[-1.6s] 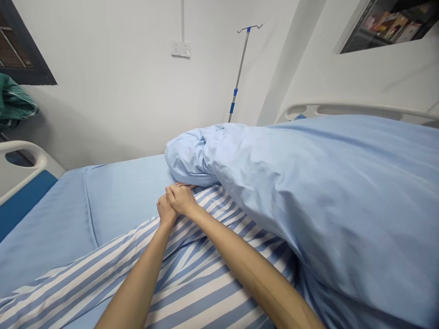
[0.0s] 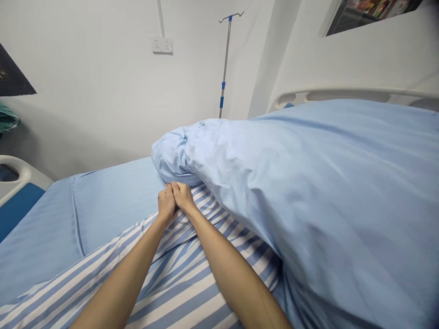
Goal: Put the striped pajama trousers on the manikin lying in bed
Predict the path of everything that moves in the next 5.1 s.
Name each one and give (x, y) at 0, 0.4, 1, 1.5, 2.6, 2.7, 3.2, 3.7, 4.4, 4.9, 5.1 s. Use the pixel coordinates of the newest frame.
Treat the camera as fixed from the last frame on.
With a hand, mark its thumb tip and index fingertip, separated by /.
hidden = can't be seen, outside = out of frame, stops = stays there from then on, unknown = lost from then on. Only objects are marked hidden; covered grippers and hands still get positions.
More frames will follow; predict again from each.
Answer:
left hand: (170, 185)/(178, 194) (179, 169)/(183, 181) (182, 182)/(188, 190) (157, 192)/(162, 206) unknown
right hand: (173, 182)/(170, 191) (186, 175)/(183, 185) (180, 175)/(180, 184) (186, 176)/(186, 185) outside outside outside outside outside (12, 268)/(22, 282) (11, 270)/(23, 283)

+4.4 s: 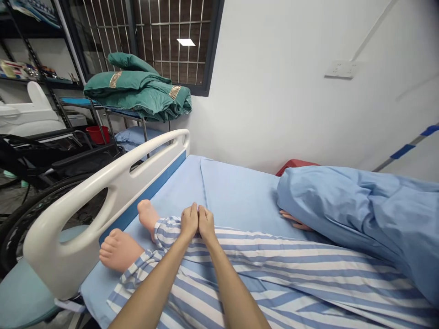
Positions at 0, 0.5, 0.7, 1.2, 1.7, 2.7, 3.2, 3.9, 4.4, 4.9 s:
left hand: (196, 203)/(199, 215) (200, 201)/(203, 215) (200, 205)/(206, 217) (207, 207)/(210, 219) (220, 193)/(220, 210) (223, 208)/(224, 223) (239, 198)/(237, 215) (233, 207)/(236, 223) (234, 209)/(238, 222) (256, 205)/(255, 221)
right hand: (201, 204)/(198, 215) (207, 203)/(206, 214) (207, 204)/(206, 215) (211, 204)/(209, 215) (224, 206)/(214, 213) (233, 202)/(230, 216) (242, 208)/(232, 218) (242, 208)/(238, 220) (247, 207)/(245, 220) (254, 211)/(245, 217)

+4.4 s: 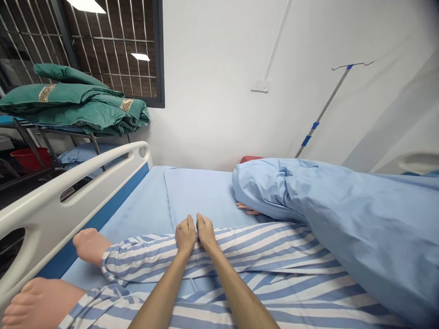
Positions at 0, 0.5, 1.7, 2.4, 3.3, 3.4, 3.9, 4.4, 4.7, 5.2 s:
left hand: (190, 214)/(195, 226) (205, 206)/(206, 221) (204, 214)/(209, 224) (224, 200)/(225, 212) (222, 213)/(224, 226) (224, 213)/(225, 226) (240, 206)/(240, 217) (235, 212)/(238, 224) (237, 212)/(239, 224) (250, 204)/(249, 214)
right hand: (198, 209)/(199, 222) (206, 212)/(200, 219) (208, 213)/(206, 224) (227, 207)/(220, 214) (227, 211)/(225, 222) (228, 211)/(226, 222) (244, 206)/(240, 215) (241, 206)/(240, 216) (241, 209)/(240, 220) (254, 207)/(246, 216)

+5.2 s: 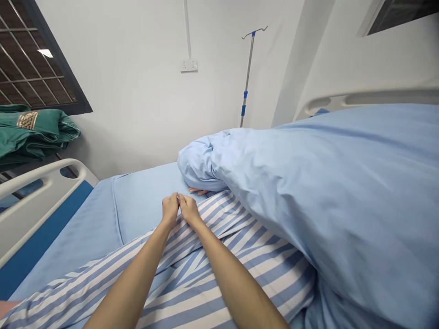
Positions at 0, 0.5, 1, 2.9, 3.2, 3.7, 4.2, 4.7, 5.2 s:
left hand: (176, 193)/(177, 203) (184, 198)/(187, 208) (186, 200)/(190, 211) (201, 182)/(202, 190) (205, 177)/(208, 186) (209, 186)/(213, 196) (188, 198)/(189, 213) outside outside
right hand: (179, 195)/(176, 206) (186, 190)/(186, 201) (184, 193)/(186, 203) (204, 181)/(200, 191) (212, 179)/(209, 188) (208, 176)/(209, 185) (211, 182)/(209, 191) (205, 190)/(206, 196) (29, 313)/outside

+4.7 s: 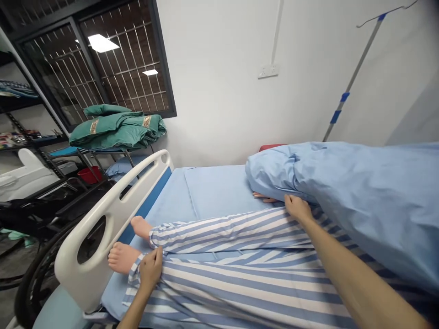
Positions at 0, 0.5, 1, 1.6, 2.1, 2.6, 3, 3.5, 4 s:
left hand: (161, 249)/(162, 261) (160, 249)/(164, 258) (153, 242)/(151, 256) (161, 246)/(166, 252) (164, 250)/(167, 252) (169, 245)/(172, 251) (169, 250)/(175, 253) (172, 238)/(172, 252) (179, 244)/(183, 252)
right hand: (285, 198)/(283, 204) (180, 231)/(185, 244) (155, 250)/(153, 263) (165, 242)/(160, 254) (166, 246)/(163, 256) (173, 244)/(169, 255) (168, 244)/(165, 257) (180, 242)/(173, 255) (182, 242)/(175, 254)

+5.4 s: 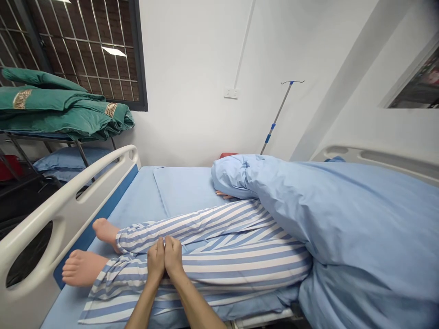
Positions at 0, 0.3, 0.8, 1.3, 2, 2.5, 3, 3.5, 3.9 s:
left hand: (162, 238)/(165, 250) (163, 239)/(168, 249) (170, 225)/(171, 242) (170, 235)/(171, 250) (175, 228)/(176, 246) (178, 229)/(178, 245) unknown
right hand: (167, 235)/(166, 249) (167, 236)/(167, 249) (178, 234)/(170, 246) (178, 232)/(173, 245) (184, 233)/(176, 246) (189, 232)/(181, 243) (184, 227)/(179, 241) (197, 231)/(190, 243) (196, 232)/(192, 244)

